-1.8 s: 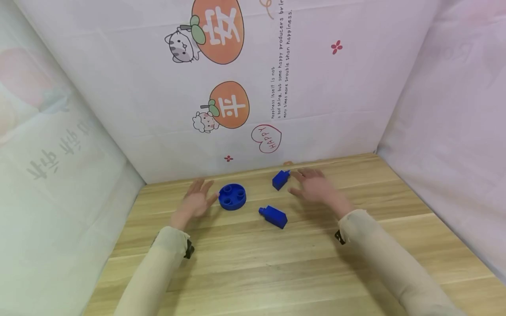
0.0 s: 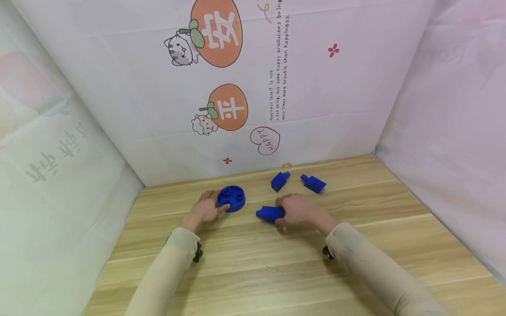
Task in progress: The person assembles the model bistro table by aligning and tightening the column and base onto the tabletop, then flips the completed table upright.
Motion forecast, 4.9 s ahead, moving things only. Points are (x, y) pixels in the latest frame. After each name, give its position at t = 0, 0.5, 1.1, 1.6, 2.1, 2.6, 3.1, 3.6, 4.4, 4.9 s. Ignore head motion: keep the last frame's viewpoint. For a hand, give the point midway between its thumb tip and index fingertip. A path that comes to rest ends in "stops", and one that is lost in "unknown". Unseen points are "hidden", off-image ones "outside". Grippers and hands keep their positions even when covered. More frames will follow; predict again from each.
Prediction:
blue square table leg: (270, 213) (266, 206) (250, 188) (241, 185) (240, 185) (238, 187) (236, 189) (232, 187) (237, 185) (240, 185)
right hand: (282, 216) (271, 203) (254, 186) (245, 183) (243, 183) (242, 185) (240, 186) (239, 185) (242, 183) (243, 182)

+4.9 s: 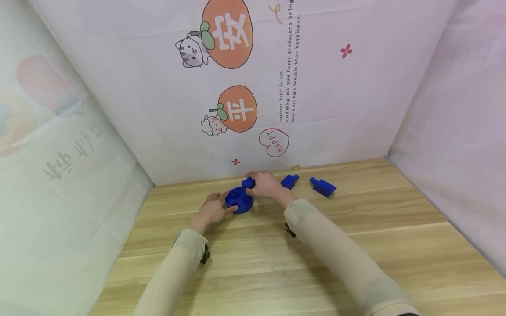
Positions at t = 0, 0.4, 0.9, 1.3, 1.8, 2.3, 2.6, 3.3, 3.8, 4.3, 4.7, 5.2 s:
blue square table leg: (247, 187) (248, 190) (245, 191) (241, 189) (245, 187) (247, 187) (249, 188) (249, 189) (248, 192) (248, 193) (247, 195) (242, 200)
right hand: (251, 183) (251, 188) (247, 190) (247, 188) (247, 184) (251, 183) (254, 187) (257, 182) (286, 175) (290, 177) (291, 180) (291, 183)

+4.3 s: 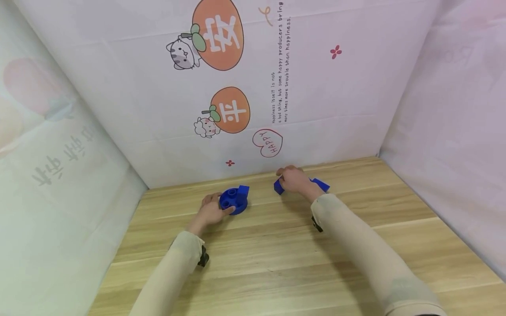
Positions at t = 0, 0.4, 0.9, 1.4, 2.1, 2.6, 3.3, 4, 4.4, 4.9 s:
blue square table leg: (243, 194) (242, 196) (236, 200) (234, 202) (232, 202) (229, 201) stops

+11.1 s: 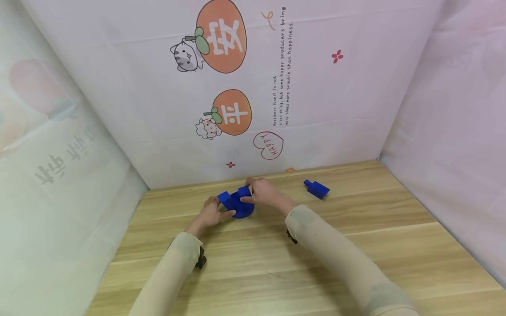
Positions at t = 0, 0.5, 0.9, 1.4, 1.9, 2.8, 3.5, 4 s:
blue square table leg: (226, 200) (227, 200) (226, 199) (226, 200) (226, 200) (227, 198) (227, 194) (230, 189)
blue square table leg: (244, 195) (248, 193) (249, 195) (250, 198) (249, 199) (247, 203) (242, 203) (236, 204)
right hand: (248, 193) (248, 191) (252, 196) (252, 198) (252, 198) (282, 194) (290, 190) (293, 190)

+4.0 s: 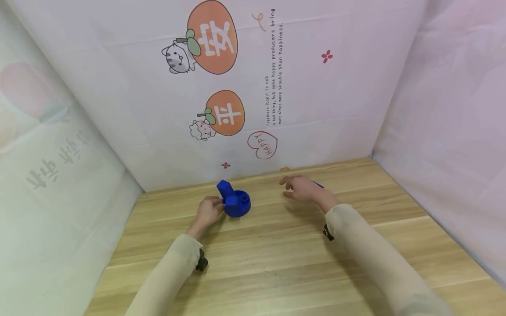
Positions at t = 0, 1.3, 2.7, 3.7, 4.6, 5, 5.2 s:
blue square table leg: (319, 185) hidden (305, 185) (289, 180) (263, 184) (254, 188) (249, 190)
right hand: (287, 188) (296, 185) (319, 190) (294, 177) (267, 181) (259, 184) (254, 186)

